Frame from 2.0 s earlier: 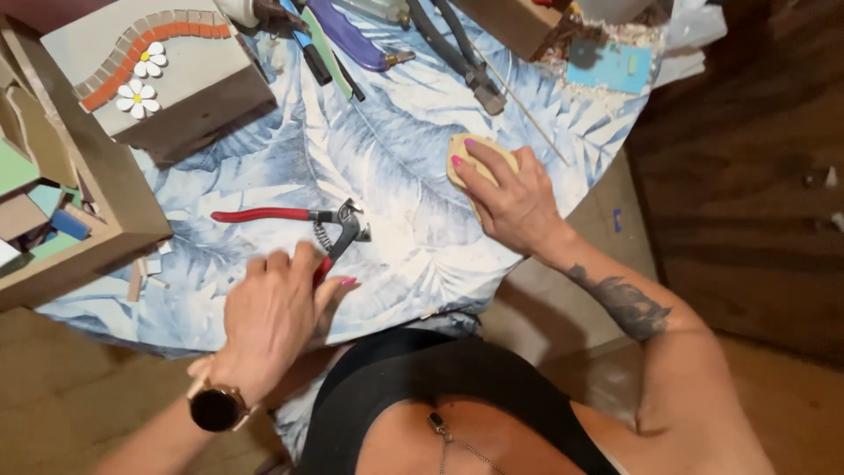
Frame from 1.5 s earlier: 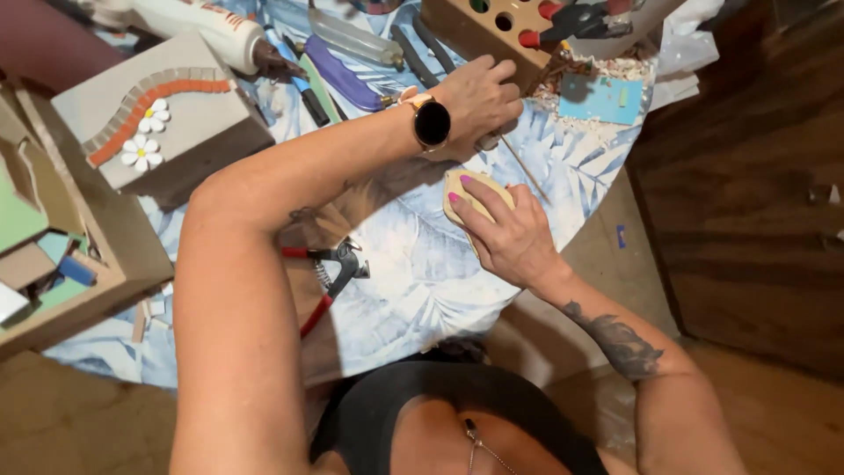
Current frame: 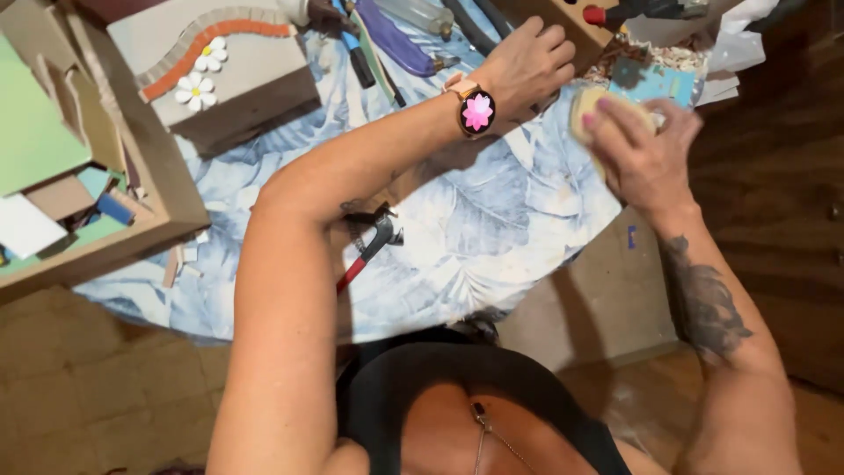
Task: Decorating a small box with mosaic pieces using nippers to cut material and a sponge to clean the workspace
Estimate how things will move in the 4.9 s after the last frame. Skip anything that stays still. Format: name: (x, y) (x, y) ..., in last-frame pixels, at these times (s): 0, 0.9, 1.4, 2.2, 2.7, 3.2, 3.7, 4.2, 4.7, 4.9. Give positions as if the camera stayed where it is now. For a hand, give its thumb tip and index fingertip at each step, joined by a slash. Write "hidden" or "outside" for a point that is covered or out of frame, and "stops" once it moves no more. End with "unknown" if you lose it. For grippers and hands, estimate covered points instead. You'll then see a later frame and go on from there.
red-handled tile nippers: (369, 240) (345, 237) (350, 244) (482, 113) (502, 102) stops
yellow cleaning cloth: (607, 121) (631, 118) stops
small white tile piece: (202, 236) (202, 236) (202, 236) (202, 236) (246, 217) (294, 196) (347, 174) (354, 151) stops
left hand: (543, 97)/(559, 71) (219, 317)/(207, 296) (260, 333)/(264, 315) (180, 292)/(132, 285) (178, 296)/(122, 282) (166, 291)/(122, 280) (292, 232)/(283, 191) (338, 160)/(357, 169) (337, 161)/(355, 180) (335, 162)/(352, 183)
right hand: (575, 145)/(593, 113) (352, 275)/(333, 250) (340, 272)/(341, 254) (436, 137)/(463, 117) (217, 263)/(164, 244) (217, 257)/(210, 245) (329, 183)/(325, 168) (349, 170)/(337, 141) (352, 168)/(341, 148) (350, 166)/(341, 148)

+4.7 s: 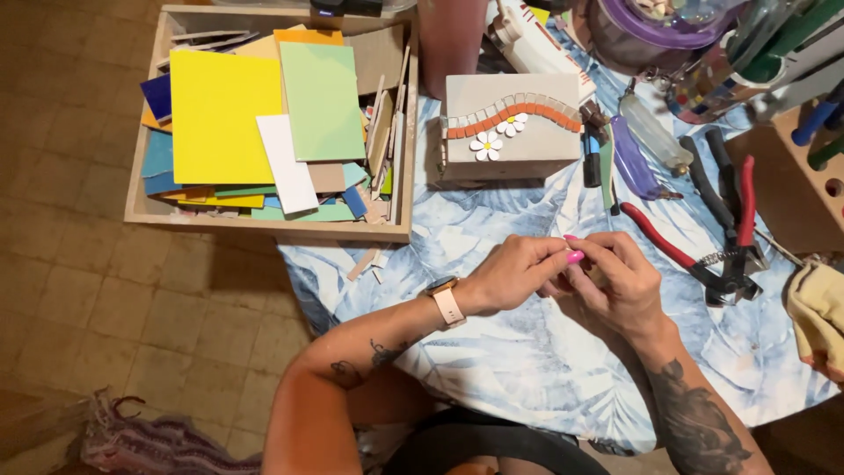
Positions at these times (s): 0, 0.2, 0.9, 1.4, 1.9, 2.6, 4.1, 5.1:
red-handled tile nippers: (719, 257) (719, 257) (719, 257) (719, 257) (719, 257) (719, 257) (719, 257) (711, 277)
left hand: (570, 252)/(575, 274) (569, 252)/(571, 275) (573, 256)/(570, 276) (567, 260)/(573, 274) (573, 260)/(573, 275) (573, 256)/(574, 271) (565, 241)/(572, 255) (567, 247)/(575, 266)
right hand: (568, 260)/(571, 240) (568, 258)/(571, 240) (568, 257)/(568, 238) (568, 256)/(570, 239) (569, 256)/(570, 238) (568, 255)/(571, 238) (554, 272)/(568, 239) (732, 278)/(746, 252)

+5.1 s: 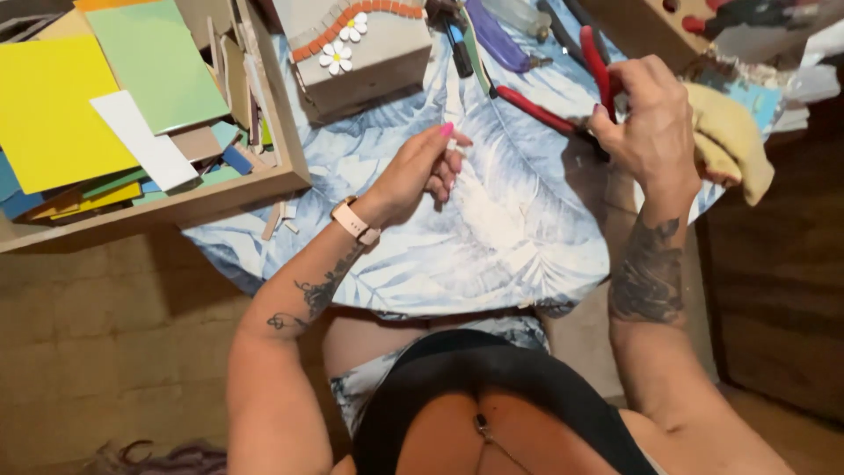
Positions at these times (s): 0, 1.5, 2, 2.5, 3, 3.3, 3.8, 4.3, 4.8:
red-handled tile nippers: (587, 112) (581, 201) (648, 166) (630, 156) (641, 192) (599, 184) (518, 101) (536, 110) (509, 109)
small white tile piece: (452, 142) (467, 150) (525, 277) hidden hidden hidden (458, 151) (455, 146) (440, 131)
left hand: (449, 126)/(469, 146) (465, 146)/(485, 148) (524, 274)/(533, 284) (474, 161)/(482, 178) (511, 228)/(497, 242) (465, 167)/(490, 158) (449, 151)/(454, 103) (443, 130)/(458, 116) (442, 129)/(457, 160)
right hand: (605, 107)/(609, 78) (585, 249)/(610, 194) (618, 210)/(674, 188) (591, 201)/(629, 194) (619, 218)/(593, 204) (580, 199)/(583, 195) (453, 166)/(481, 155) (467, 158)/(491, 133) (482, 149)/(496, 130)

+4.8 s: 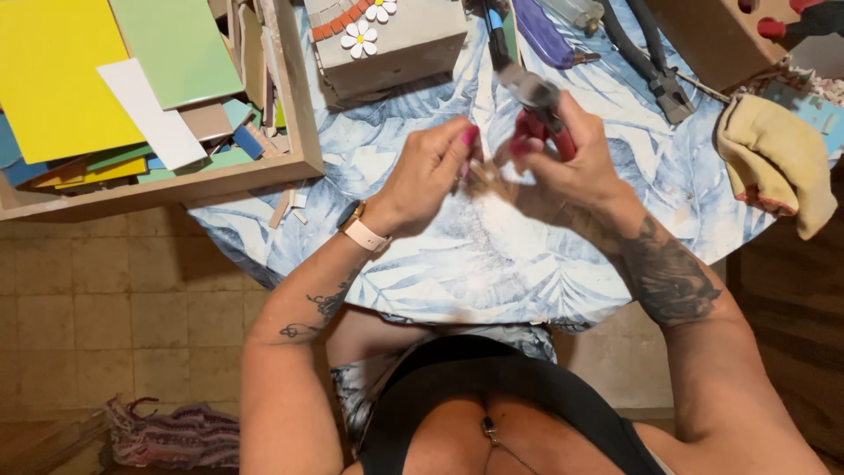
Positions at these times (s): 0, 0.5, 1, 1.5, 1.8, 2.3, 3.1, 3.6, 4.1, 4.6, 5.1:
red-handled tile nippers: (542, 111) (506, 127) (503, 128) (501, 130) (535, 111) (565, 117) (544, 130) (553, 125) (546, 134) (528, 134) (502, 135)
small white tile piece: (463, 130) (446, 112) (446, 116) (445, 115) (464, 119) (495, 156) (497, 176) (501, 166) (498, 169) (488, 154) (445, 116)
left hand: (465, 128)/(478, 163) (438, 107)/(440, 141) (435, 108)/(426, 139) (432, 107)/(431, 138) (457, 114)/(475, 152) (494, 144)/(488, 191) (503, 166)/(495, 205) (499, 157)/(491, 188) (496, 158)/(473, 192) (484, 147)/(481, 181) (435, 110)/(437, 140)
right hand: (507, 151)/(525, 133) (534, 147)/(529, 140) (532, 152)/(518, 125) (533, 164)/(518, 122) (503, 158)/(519, 118) (500, 161)/(523, 135) (502, 179)/(524, 165) (500, 176)/(512, 144) (493, 179)/(521, 161) (498, 174)/(514, 136) (525, 169)/(514, 129)

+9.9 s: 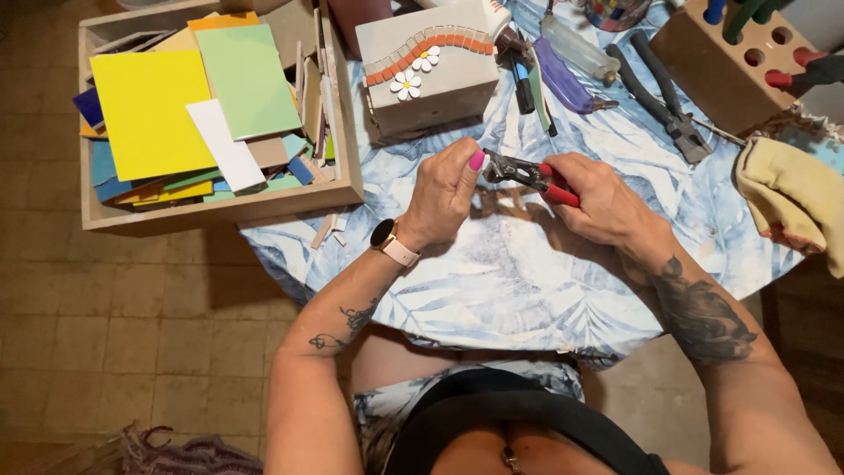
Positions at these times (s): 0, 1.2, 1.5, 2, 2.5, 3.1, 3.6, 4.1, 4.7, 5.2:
small white tile piece: (484, 161) (485, 169) (484, 173) (484, 182) (486, 159) (487, 160) (488, 161) (488, 164) stops

